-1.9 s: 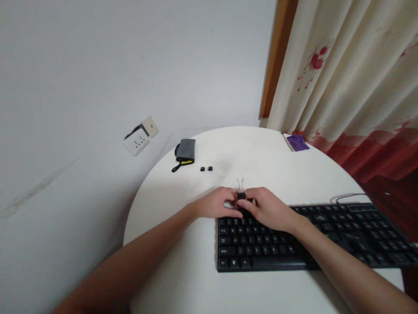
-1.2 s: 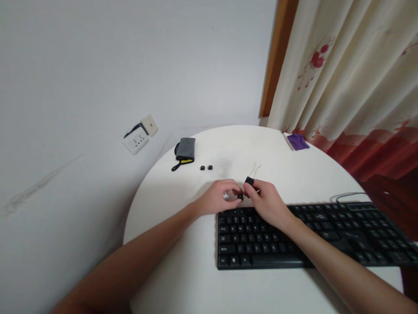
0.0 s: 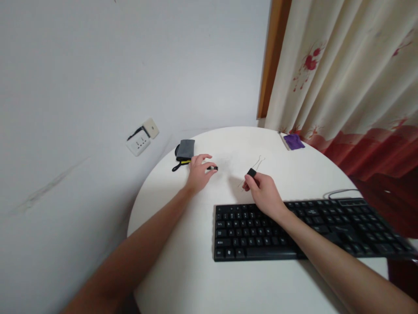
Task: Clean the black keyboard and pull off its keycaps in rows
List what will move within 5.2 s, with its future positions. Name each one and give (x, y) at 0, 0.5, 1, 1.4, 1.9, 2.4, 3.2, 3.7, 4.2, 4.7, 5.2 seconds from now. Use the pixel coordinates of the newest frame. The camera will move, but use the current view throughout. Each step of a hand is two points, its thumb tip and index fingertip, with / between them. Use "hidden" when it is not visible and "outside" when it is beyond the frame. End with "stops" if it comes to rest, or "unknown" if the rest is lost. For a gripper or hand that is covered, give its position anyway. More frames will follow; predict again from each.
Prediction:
black wire keycap puller: (251, 173) (249, 174) (249, 175) (249, 176) (251, 173) (250, 175) (245, 195) (245, 183) (249, 175) (249, 175) (253, 170)
black keycap: hidden hidden hidden hidden hidden hidden hidden (244, 203) (239, 187) (242, 190) (239, 183)
left hand: (216, 170)/(216, 168) (213, 170)/(214, 167) (214, 169)/(212, 162) (214, 170)/(212, 161) (202, 165)/(202, 156) (213, 169)/(217, 163) (221, 174)/(226, 176) (223, 175)/(228, 177) (242, 193)/(240, 186) (243, 194)/(245, 190) (239, 185)/(240, 180)
right hand: (246, 176)/(244, 187) (244, 177)/(243, 188) (243, 178)/(242, 189) (243, 179)/(242, 190) (246, 177)/(246, 187) (245, 180)/(247, 185) (244, 200)/(248, 207) (241, 187)/(244, 197) (244, 178)/(243, 185) (245, 178)/(245, 186) (249, 173)/(247, 182)

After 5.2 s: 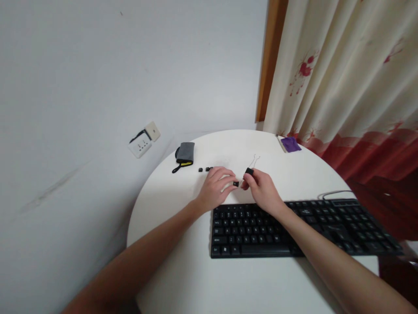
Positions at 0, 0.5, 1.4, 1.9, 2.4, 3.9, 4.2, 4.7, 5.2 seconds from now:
black wire keycap puller: (249, 171) (249, 171) (247, 174) (247, 174) (247, 175) (249, 174) (249, 182) (248, 199) (242, 186)
black keycap: (236, 184) (216, 166) stops
left hand: (236, 186)/(237, 182) (217, 170)/(217, 168) (218, 172)/(218, 162) (216, 171)/(216, 160) (215, 171)/(214, 160) (212, 171)/(212, 159) (236, 191)/(239, 192) (248, 212)/(246, 208) (248, 209)/(245, 209)
right hand: (245, 174)/(244, 183) (245, 175)/(244, 184) (244, 177)/(242, 186) (244, 178)/(242, 186) (243, 178)/(242, 186) (244, 177)/(243, 184) (246, 186)/(252, 195) (248, 203)/(252, 210) (244, 192)/(247, 199)

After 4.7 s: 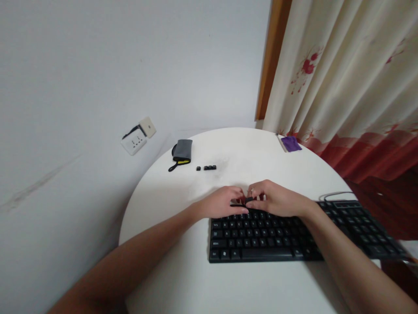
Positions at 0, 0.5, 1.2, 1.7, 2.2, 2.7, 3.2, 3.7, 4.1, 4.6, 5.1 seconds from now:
black wire keycap puller: (249, 200) (243, 186) (250, 172) (249, 174) (252, 171) (249, 173) (249, 173) (249, 173) (252, 171) (265, 163) (254, 171)
black keyboard: (301, 231) (301, 231) (301, 231) (301, 231) (301, 231) (301, 231) (301, 231) (301, 231) (301, 231) (302, 231) (275, 232)
black keycap: hidden (243, 202) (245, 186) (246, 191) (220, 169) stops
left hand: (249, 213)/(246, 209) (249, 210)/(245, 210) (244, 191)/(245, 185) (246, 196)/(248, 190) (220, 171)/(221, 168) (219, 170)/(217, 160) (218, 169)/(215, 159) (216, 170)/(212, 157) (195, 158)/(201, 156) (261, 265)/(259, 201) (230, 255)/(238, 202)
right hand: (249, 204)/(253, 212) (244, 192)/(247, 199) (246, 176)/(244, 182) (246, 179)/(247, 188) (249, 175)/(248, 183) (246, 178)/(246, 186) (245, 178)/(245, 187) (246, 177)/(246, 187) (249, 175)/(247, 184) (260, 166)/(259, 174) (249, 175)/(250, 182)

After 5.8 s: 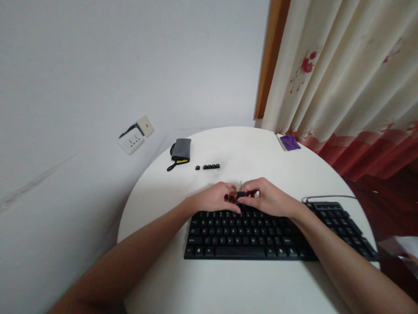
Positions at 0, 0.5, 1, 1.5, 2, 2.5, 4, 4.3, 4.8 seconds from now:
black wire keycap puller: (241, 194) (239, 189) (238, 200) (239, 183) (247, 174) (246, 173) (248, 171) (252, 168) (252, 169)
black keycap: hidden hidden hidden hidden (239, 188) (241, 186) (242, 188) (228, 173) (226, 173)
left hand: (241, 214)/(239, 207) (239, 211)/(239, 209) (239, 212)/(238, 209) (238, 207)/(239, 206) (240, 192)/(242, 188) (240, 189)/(243, 187) (242, 191)/(244, 186) (229, 176)/(228, 172) (226, 176)/(225, 172)
right hand: (239, 200)/(241, 206) (238, 196)/(238, 201) (238, 206)/(241, 209) (237, 189)/(239, 199) (243, 178)/(242, 187) (243, 178)/(241, 184) (245, 176)/(244, 185) (248, 172)/(245, 182) (247, 172)/(244, 182)

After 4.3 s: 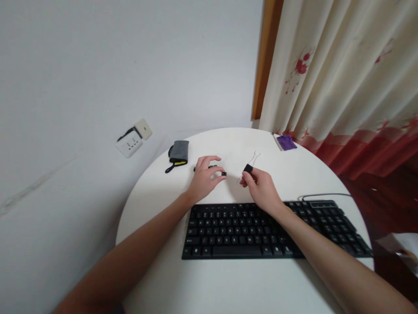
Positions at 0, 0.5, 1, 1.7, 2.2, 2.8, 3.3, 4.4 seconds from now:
left hand: (226, 177)/(224, 173) (223, 176)/(222, 173) (223, 171)/(222, 166) (223, 170)/(221, 165) (223, 170)/(221, 163) (220, 164)/(217, 158) (197, 171)/(196, 159) (197, 172)/(198, 160)

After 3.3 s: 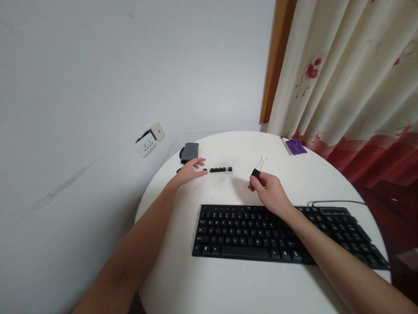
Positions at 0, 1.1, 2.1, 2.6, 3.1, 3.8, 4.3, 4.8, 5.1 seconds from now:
black wire keycap puller: (255, 173) (254, 174) (252, 197) (248, 190) (257, 174) (258, 172) (264, 169) stops
black keycap: hidden hidden hidden hidden (250, 188) (250, 188) (247, 179) (238, 168) (236, 168)
left hand: (207, 172)/(205, 161) (206, 173)/(207, 162) (248, 220)/(247, 207) (251, 213)/(247, 208) (251, 193)/(253, 188) (251, 191)/(254, 187) (249, 182)/(249, 177) (240, 172)/(241, 171) (237, 171)/(237, 169)
right hand: (251, 177)/(250, 186) (250, 179)/(249, 187) (250, 203)/(255, 212) (248, 197)/(251, 203) (253, 178)/(252, 185) (254, 177)/(253, 185) (258, 172)/(257, 182) stops

